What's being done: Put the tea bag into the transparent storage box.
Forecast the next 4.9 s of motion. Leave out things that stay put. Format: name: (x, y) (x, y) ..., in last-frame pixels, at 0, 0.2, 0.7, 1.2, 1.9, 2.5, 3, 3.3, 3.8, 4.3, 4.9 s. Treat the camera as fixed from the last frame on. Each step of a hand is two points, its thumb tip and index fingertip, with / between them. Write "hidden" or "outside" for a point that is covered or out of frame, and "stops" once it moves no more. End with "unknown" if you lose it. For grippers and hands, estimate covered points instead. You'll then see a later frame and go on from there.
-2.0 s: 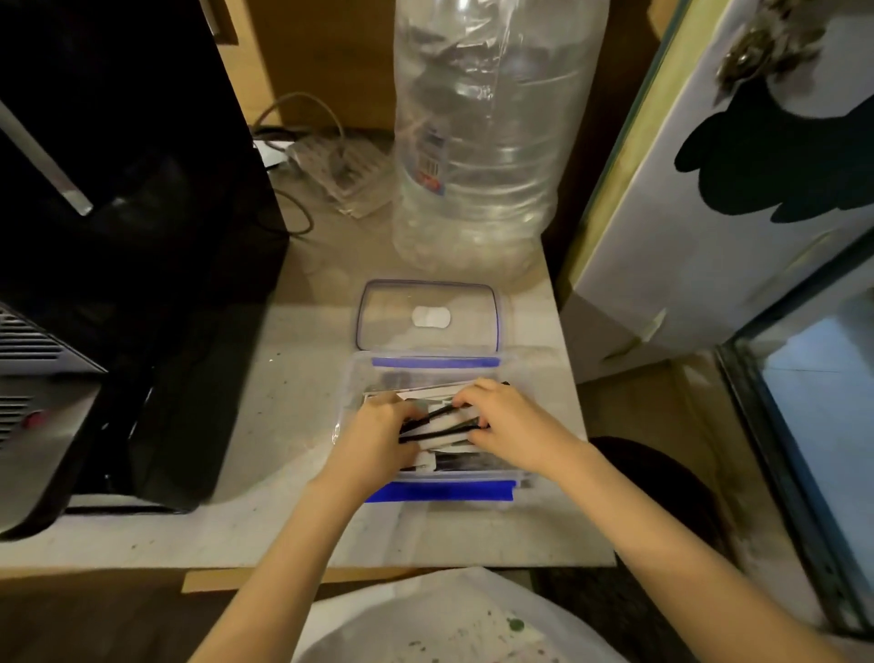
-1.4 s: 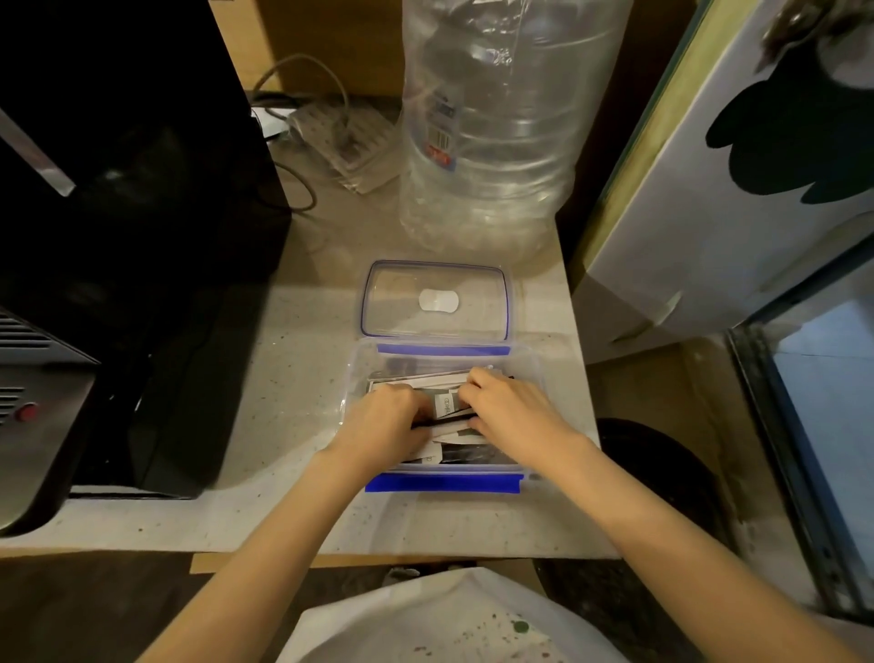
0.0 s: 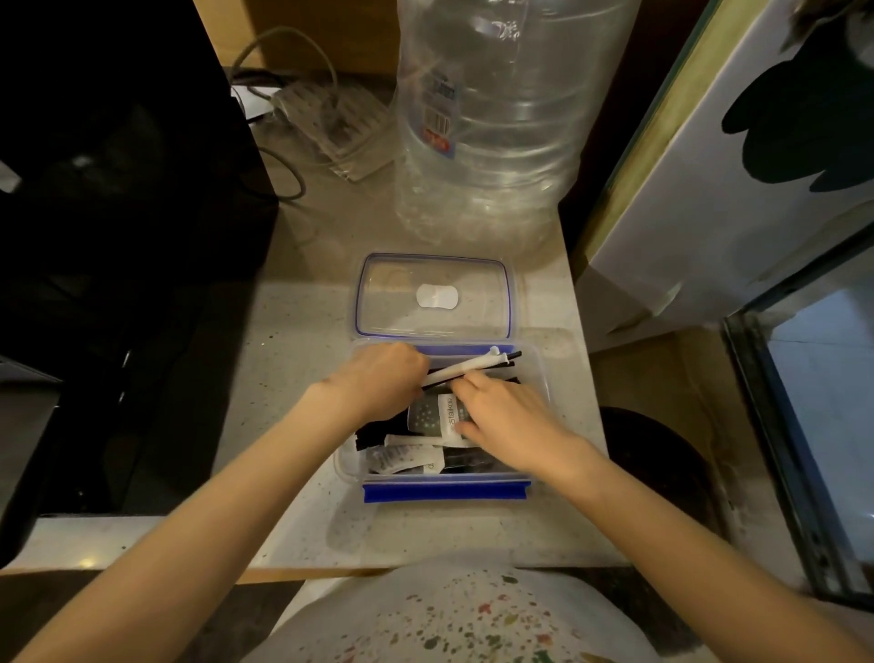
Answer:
green and white tea packet: (440, 417) (441, 418) (446, 419) (472, 386) (438, 365) (427, 367) (436, 383) (449, 399) (458, 398) (458, 388) (447, 388)
green and white tea packet: (406, 459) (406, 459) (406, 459) (406, 459) (406, 459) (396, 452) (468, 381) (462, 373) (464, 371) (470, 343) (452, 369)
bunch of black straws: (444, 379) (443, 383) (432, 390) (501, 391) stops
white paper-wrapped straws: (457, 369) (456, 370) (456, 372) (425, 372) (435, 378) (448, 386) stops
left hand: (422, 378)/(420, 372) (422, 378)/(421, 373) (423, 378)/(424, 367) (428, 379)/(438, 358) (428, 367)/(429, 343) (421, 368)/(426, 343) (436, 382)/(451, 362) (439, 383)/(460, 362) (445, 377)/(462, 357) (448, 378)/(460, 350) (433, 368)/(457, 352)
right hand: (450, 415)/(443, 384) (459, 414)/(451, 395) (452, 408)/(443, 397) (474, 384)/(472, 360) (466, 349)/(460, 368) (420, 455)/(399, 442) (479, 347)/(459, 339) (455, 333)/(435, 327) (457, 326)/(443, 328) (452, 349)/(461, 305) (465, 388)/(438, 371)

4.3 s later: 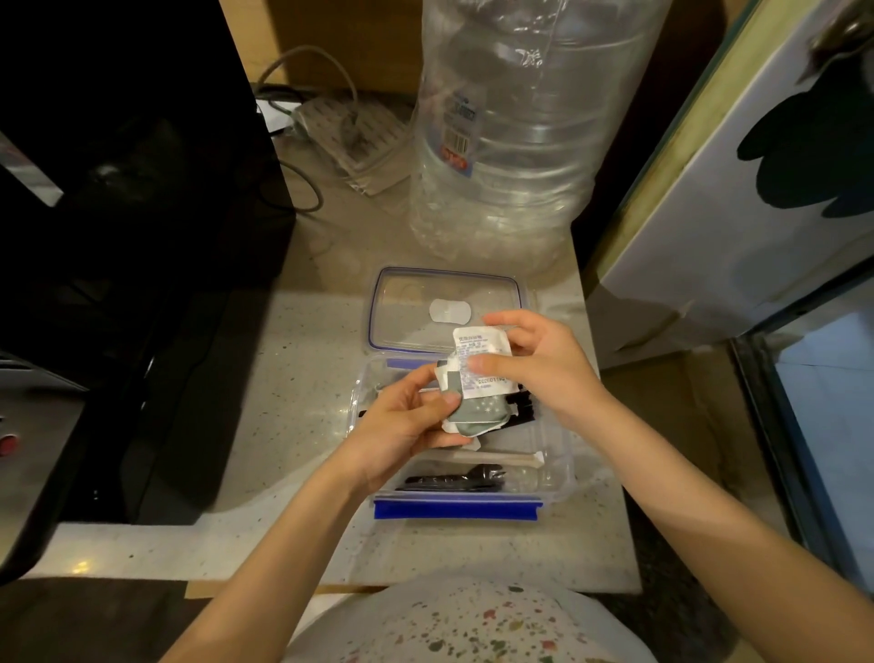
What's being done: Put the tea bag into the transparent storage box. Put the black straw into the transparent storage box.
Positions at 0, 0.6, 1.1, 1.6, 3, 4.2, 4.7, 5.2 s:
green and white tea packet: (472, 406) (461, 406) (414, 386) (413, 389) hidden hidden hidden hidden
green and white tea packet: (485, 361) (467, 386) (420, 372) (419, 378) hidden hidden hidden hidden
green and white tea packet: hidden hidden (465, 446) (457, 434) (476, 430) hidden hidden hidden
left hand: (463, 396)/(475, 367) (448, 384)/(472, 370) (411, 384)/(417, 353) (410, 386)/(414, 357) (464, 416)/(478, 395) (463, 472)/(438, 491) (463, 465)/(430, 473) (462, 465)/(428, 491)
right hand: (467, 366)/(476, 322) (479, 406)/(453, 388) (471, 433)/(476, 447) (481, 420)/(482, 423) (470, 417)/(468, 412) (400, 434)/(396, 437) (439, 440)/(428, 440) (420, 424)/(392, 421)

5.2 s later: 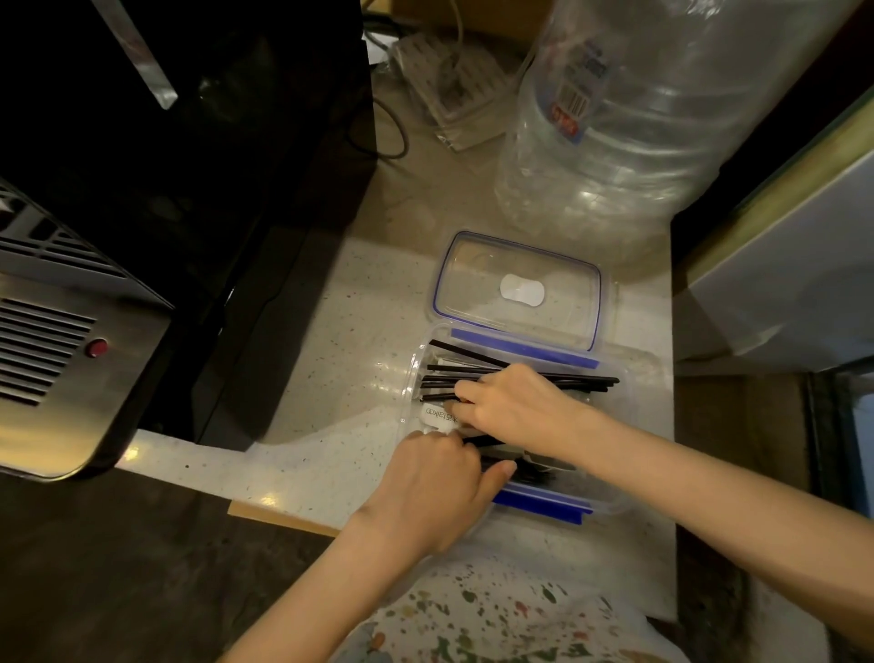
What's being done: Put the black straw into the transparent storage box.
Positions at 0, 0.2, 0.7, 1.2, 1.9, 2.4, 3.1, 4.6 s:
green and white tea packet: (438, 417) (438, 418) (446, 393) (534, 336) (563, 438) (551, 430) (536, 413) (544, 402)
left hand: (518, 454)/(473, 470) (518, 452)/(474, 471) (521, 451)/(477, 473) (545, 358)/(545, 347) (550, 416)/(535, 439) (550, 423)/(533, 419) (520, 419)/(530, 399) (537, 408)/(542, 394)
right hand: (475, 401)/(445, 391) (493, 433)/(482, 430) (460, 387)/(449, 387) (542, 346)/(531, 343) (574, 400)/(570, 405) (558, 427)/(564, 391) (540, 424)/(534, 392) (549, 413)/(545, 368)

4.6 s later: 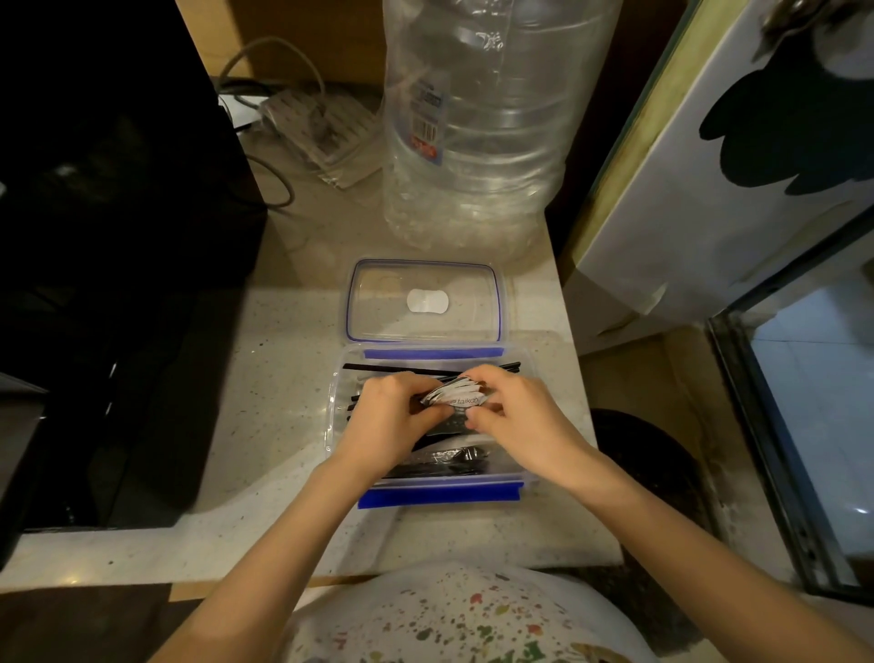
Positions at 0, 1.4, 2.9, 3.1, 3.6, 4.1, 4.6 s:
green and white tea packet: (457, 395) (540, 385) (483, 451) (476, 453) (487, 438) stops
black fork in clear wrapper: (442, 462) (390, 415) (391, 418) (388, 417) (420, 432) (428, 429) (425, 372)
left hand: (454, 402)/(457, 389) (489, 460)/(490, 462) (427, 454)/(444, 433) (426, 450)/(446, 423) (415, 434)/(414, 407) (430, 441)/(422, 433) (441, 430)/(436, 427)
right hand: (466, 404)/(454, 365) (530, 393)/(519, 373) (461, 414)/(474, 403) (463, 414)/(456, 394) (452, 408)/(444, 397) (440, 425)/(433, 402) (464, 381)/(465, 370)

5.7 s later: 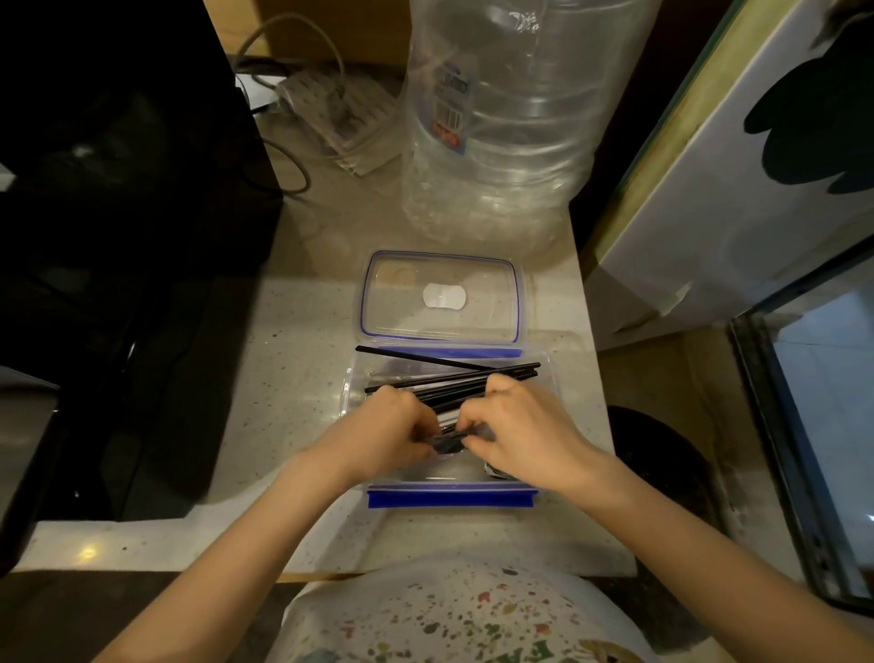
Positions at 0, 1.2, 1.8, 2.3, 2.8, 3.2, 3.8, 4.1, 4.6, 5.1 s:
bunch of black straws: (448, 390) (443, 394) (445, 394) (449, 396) (450, 400) (451, 403) (456, 413) (459, 405) (459, 418) (457, 411)
white paper-wrapped straws: hidden hidden hidden (446, 378) (450, 381) (454, 386) (462, 389) (453, 396) stops
black fork in clear wrapper: (448, 440) (440, 460) stops
left hand: (441, 444)/(448, 437) (428, 431)/(430, 435) (424, 407)/(422, 391) (438, 402)/(429, 387) (434, 402)/(428, 382) (432, 398)/(430, 391) (448, 415)/(448, 403) (450, 412)/(442, 400) (443, 418)/(433, 411) (443, 411)/(433, 407)
right hand: (454, 427)/(445, 419) (460, 399)/(452, 389) (459, 376)/(466, 371) (457, 393)/(457, 372) (481, 389)/(467, 383) (487, 393)/(477, 393) (472, 398)/(470, 394) (472, 399)/(472, 387) (468, 413)/(463, 403) (469, 406)/(460, 396)

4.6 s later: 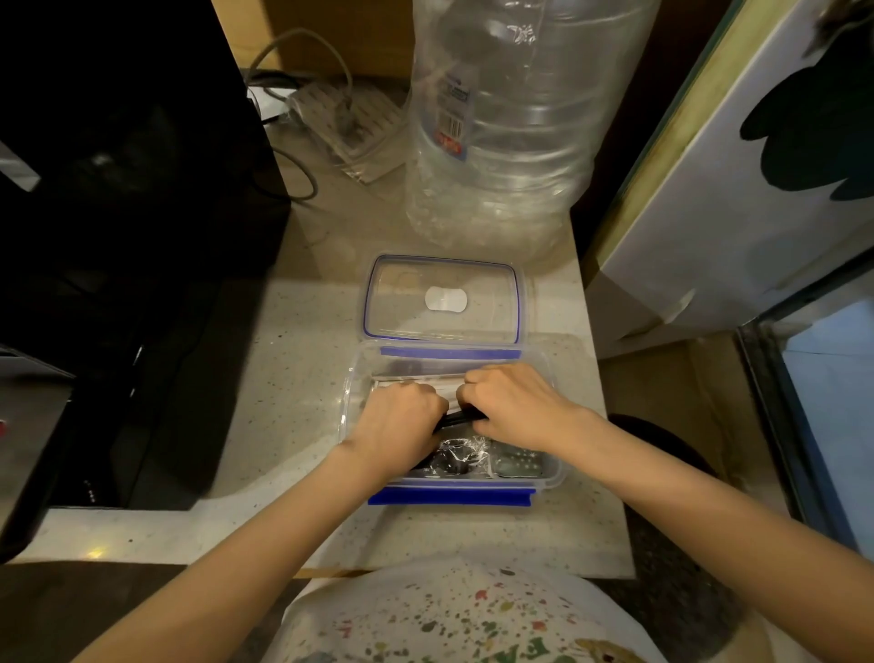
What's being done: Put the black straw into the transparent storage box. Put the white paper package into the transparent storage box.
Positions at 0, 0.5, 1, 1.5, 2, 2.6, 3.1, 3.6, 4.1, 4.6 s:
bunch of black straws: (457, 417) (456, 410) (451, 405) (462, 401) (476, 347) (466, 369) (474, 374) (475, 369) (458, 411) (451, 419)
left hand: (442, 418)/(433, 411) (442, 411)/(433, 407) (432, 405)/(430, 399) (452, 401)/(442, 384) (464, 381)/(474, 379) (484, 404)/(484, 390) (493, 405)/(506, 375) (488, 403)/(473, 406) (449, 425)/(427, 415) (442, 429)/(427, 417)
right hand: (467, 413)/(463, 403) (468, 406)/(459, 397) (476, 393)/(462, 389) (471, 400)/(459, 381) (492, 344)/(499, 310) (434, 365)/(448, 373) (431, 366)/(459, 384) (466, 312)/(479, 337) (478, 395)/(472, 391) (504, 436)/(496, 428)

